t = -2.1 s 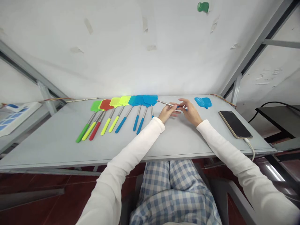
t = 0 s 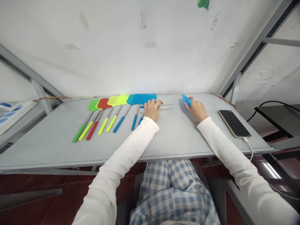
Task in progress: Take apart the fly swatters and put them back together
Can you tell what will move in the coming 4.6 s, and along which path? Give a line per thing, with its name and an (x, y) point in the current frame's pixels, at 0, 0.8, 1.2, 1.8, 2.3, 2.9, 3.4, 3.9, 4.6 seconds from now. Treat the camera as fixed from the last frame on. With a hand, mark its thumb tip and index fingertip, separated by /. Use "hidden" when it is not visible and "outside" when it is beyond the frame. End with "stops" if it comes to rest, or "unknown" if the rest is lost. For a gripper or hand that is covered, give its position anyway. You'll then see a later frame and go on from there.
telescopic metal swatter handle with blue grip: (158, 105) (166, 108) (166, 107) (165, 107) (168, 108) (166, 116) (159, 115) (157, 116) (130, 118)
blue mesh swatter head: (187, 101) (187, 92) (192, 92) (192, 96) (193, 82) (168, 98) (154, 97) (154, 98) (133, 98)
blue fly swatter: (150, 102) (150, 102) (150, 102) (150, 102) (150, 102) (150, 102) (150, 102) (149, 109) (127, 111)
blue fly swatter: (143, 113) (143, 113) (143, 113) (143, 113) (143, 113) (143, 113) (143, 113) (143, 112) (123, 114)
blue fly swatter: (138, 110) (138, 110) (138, 110) (138, 110) (138, 110) (138, 110) (138, 110) (138, 110) (121, 112)
blue fly swatter: (127, 112) (127, 112) (127, 112) (127, 112) (127, 112) (127, 112) (127, 112) (127, 112) (118, 113)
left hand: (159, 107)/(162, 104) (168, 109)/(168, 108) (168, 108)/(167, 107) (167, 108)/(169, 105) (169, 106)/(169, 101) (166, 121)/(169, 113) (167, 123)/(168, 116) (160, 117)/(164, 113) (137, 118)/(139, 113)
right hand: (186, 104)/(189, 100) (188, 98)/(190, 100) (186, 100)/(189, 101) (183, 102)/(185, 102) (188, 96)/(186, 97) (183, 107)/(182, 106) (182, 108)/(181, 107) stops

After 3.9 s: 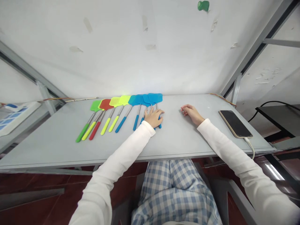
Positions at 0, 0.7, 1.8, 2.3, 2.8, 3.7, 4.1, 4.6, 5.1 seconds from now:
telescopic metal swatter handle with blue grip: (158, 116) (131, 119) (153, 113) (156, 113) (155, 110) (155, 102) (154, 108) (155, 105) (158, 108)
blue mesh swatter head: (156, 98) (135, 99) (173, 104) (183, 103) (189, 105) (192, 97) (190, 101) (203, 94) (206, 100)
blue fly swatter: (151, 109) (129, 111) (133, 112) stops
blue fly swatter: (144, 112) (125, 114) stops
blue fly swatter: (139, 111) (122, 112) stops
blue fly swatter: (128, 113) (120, 114) stops
left hand: (161, 118)/(165, 113) (139, 119)/(140, 113) (147, 119)/(158, 111) (166, 111)/(164, 111) (168, 111)/(167, 109) (162, 104)/(160, 105) (167, 109)/(165, 107) (160, 106)/(157, 108) (163, 108)/(161, 109)
right hand: (182, 109)/(182, 109) (182, 110)/(181, 109) (181, 110)/(177, 111) (172, 111)/(168, 106) (172, 111)/(171, 110) (175, 104)/(174, 102) (173, 107)/(172, 106) (183, 101)/(182, 101) (174, 107)/(174, 107)

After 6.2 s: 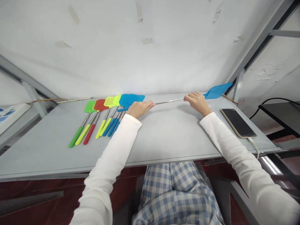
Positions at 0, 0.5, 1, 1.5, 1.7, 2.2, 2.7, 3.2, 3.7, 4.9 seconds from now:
telescopic metal swatter handle with blue grip: (161, 103) (161, 99) (162, 99) (158, 104) (161, 103) (154, 104) (149, 106) (151, 106) (153, 109) (164, 105)
blue mesh swatter head: (218, 91) (225, 87) (223, 93) (206, 96) (208, 94) (191, 99) (188, 99) (190, 97) (181, 103) (210, 99)
left hand: (154, 106)/(148, 108) (145, 105)/(141, 106) (137, 103)/(134, 104) (153, 105)/(146, 106) (155, 107)/(149, 108) (156, 106)/(149, 107) (154, 107)/(147, 108) (156, 108)/(150, 109) (166, 109)/(159, 109) (164, 108)/(162, 106)
right hand: (186, 99)/(185, 101) (196, 94)/(196, 94) (203, 95)/(203, 95) (188, 99)/(188, 101) (186, 99)/(185, 102) (183, 100)/(180, 97) (190, 99)/(185, 101) (192, 98)/(185, 100) (180, 104)/(175, 104) (172, 106)/(173, 106)

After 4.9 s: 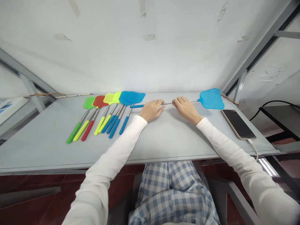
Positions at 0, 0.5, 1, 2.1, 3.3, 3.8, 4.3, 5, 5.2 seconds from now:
telescopic metal swatter handle with blue grip: (164, 104) (163, 99) (163, 106) (164, 99) (161, 111) (150, 105) (152, 109) (160, 113) (164, 108)
blue mesh swatter head: (211, 99) (223, 91) (234, 100) (232, 93) (203, 108) (186, 100) (188, 108) (187, 103) (188, 83)
left hand: (164, 107)/(163, 104) (154, 104)/(148, 104) (161, 102)/(156, 107) (144, 98)/(141, 104) (163, 104)/(159, 110) (154, 100)/(150, 106) (157, 104)/(153, 109) (170, 102)/(171, 113) (167, 94)/(174, 102)
right hand: (173, 105)/(173, 105) (191, 97)/(187, 99) (176, 101)/(180, 108) (202, 90)/(203, 98) (170, 106)/(173, 110) (179, 97)/(177, 98) (188, 94)/(189, 103) (185, 92)/(182, 95) (188, 95)/(185, 90)

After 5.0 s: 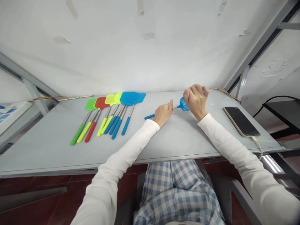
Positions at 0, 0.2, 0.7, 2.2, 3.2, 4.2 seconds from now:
telescopic metal swatter handle with blue grip: (161, 112) (164, 108) (173, 119) (208, 116) stops
blue mesh swatter head: (188, 102) (188, 81) (178, 90) (194, 94) (195, 97) (195, 97)
blue fly swatter: (131, 112) (131, 112) (131, 112) (159, 103) (167, 97) (176, 98)
left hand: (171, 101)/(172, 112) (168, 93)/(175, 101) unknown
right hand: (186, 91)/(183, 93) (189, 93)/(185, 88) (175, 104)/(177, 106) (186, 99)/(187, 99) (181, 98)/(177, 95) (193, 95)/(192, 92)

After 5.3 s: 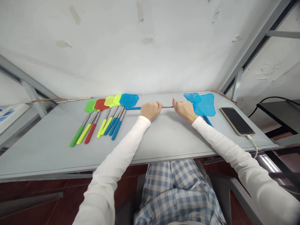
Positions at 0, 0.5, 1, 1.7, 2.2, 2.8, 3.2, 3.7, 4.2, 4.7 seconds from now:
blue fly swatter: (170, 107) (163, 102) (160, 108) (162, 106) (164, 100) (170, 99) (177, 102) (175, 100) (172, 99) (171, 103)
left hand: (158, 102)/(154, 108) (148, 99)/(145, 104) (158, 104)/(157, 107) (163, 104)/(160, 106) (151, 101)/(148, 105) (134, 99)/(133, 104) unknown
right hand: (173, 101)/(177, 107) (190, 88)/(192, 80) (178, 93)/(183, 91) (168, 106)/(164, 105) (178, 99)/(175, 98) (193, 88)/(195, 89) (178, 97)/(182, 103) (190, 94)/(193, 101) (202, 89)/(203, 96) (185, 96)/(189, 102)

